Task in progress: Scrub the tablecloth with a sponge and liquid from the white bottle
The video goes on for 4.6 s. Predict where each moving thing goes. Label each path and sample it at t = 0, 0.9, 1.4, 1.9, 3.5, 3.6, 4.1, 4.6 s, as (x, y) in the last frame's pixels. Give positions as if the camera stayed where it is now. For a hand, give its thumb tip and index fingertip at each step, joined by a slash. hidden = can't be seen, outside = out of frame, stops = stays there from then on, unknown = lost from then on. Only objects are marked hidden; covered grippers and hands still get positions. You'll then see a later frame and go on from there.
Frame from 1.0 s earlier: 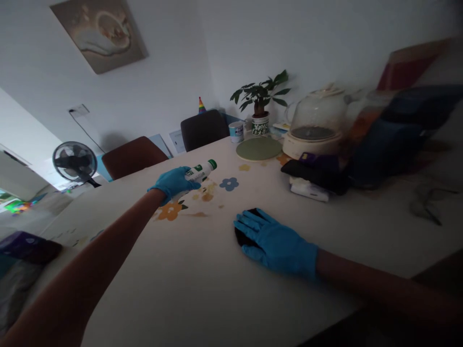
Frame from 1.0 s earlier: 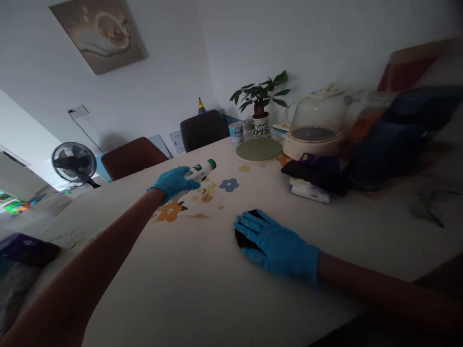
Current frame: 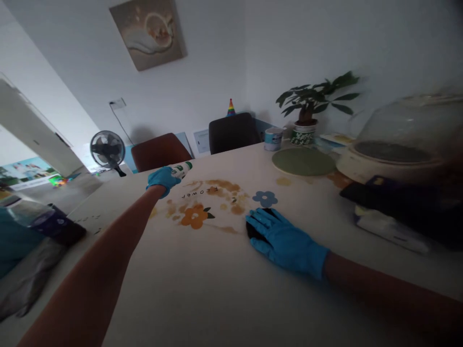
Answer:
white bottle with green cap: (192, 180) (128, 199) (143, 208) hidden (201, 167) (201, 174) (211, 177) (224, 180)
black sponge: (259, 225) (177, 200) (184, 274) (287, 270) (297, 244) stops
right hand: (251, 240)/(246, 218) (164, 206)/(169, 195) (177, 319)/(165, 279) (282, 302)/(262, 261) (285, 261)/(274, 233) stops

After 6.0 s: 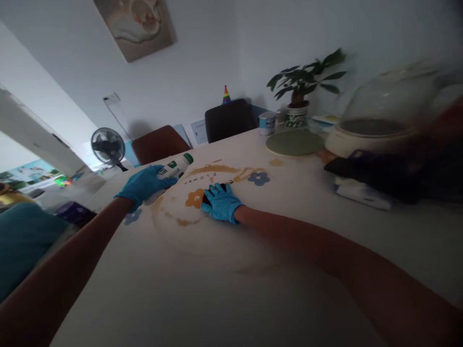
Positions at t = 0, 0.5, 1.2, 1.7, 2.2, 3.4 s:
white bottle with green cap: (169, 173) (143, 188) (177, 170) (179, 173) (167, 169) (74, 225)
black sponge: (213, 198) (150, 224) (250, 234) (273, 224) (222, 202) (131, 231)
left hand: (177, 179)/(169, 173) (150, 194)/(142, 189) (179, 179)/(170, 169) (181, 183)/(173, 171) (174, 178)/(166, 170) (86, 224)/(78, 219)
right hand: (201, 205)/(206, 191) (133, 239)/(138, 223) (242, 256)/(235, 231) (263, 242)/(256, 219) (213, 215)/(213, 199) (117, 249)/(119, 233)

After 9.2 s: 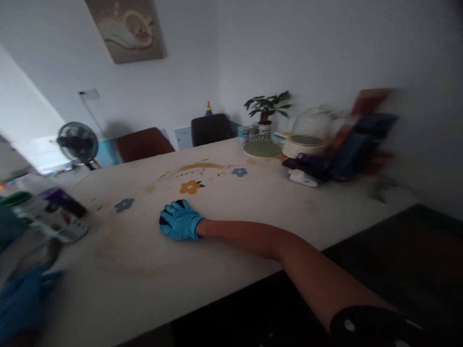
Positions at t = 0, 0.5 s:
black sponge: (172, 216) (107, 232)
right hand: (160, 228)/(161, 213) (89, 244)/(94, 230)

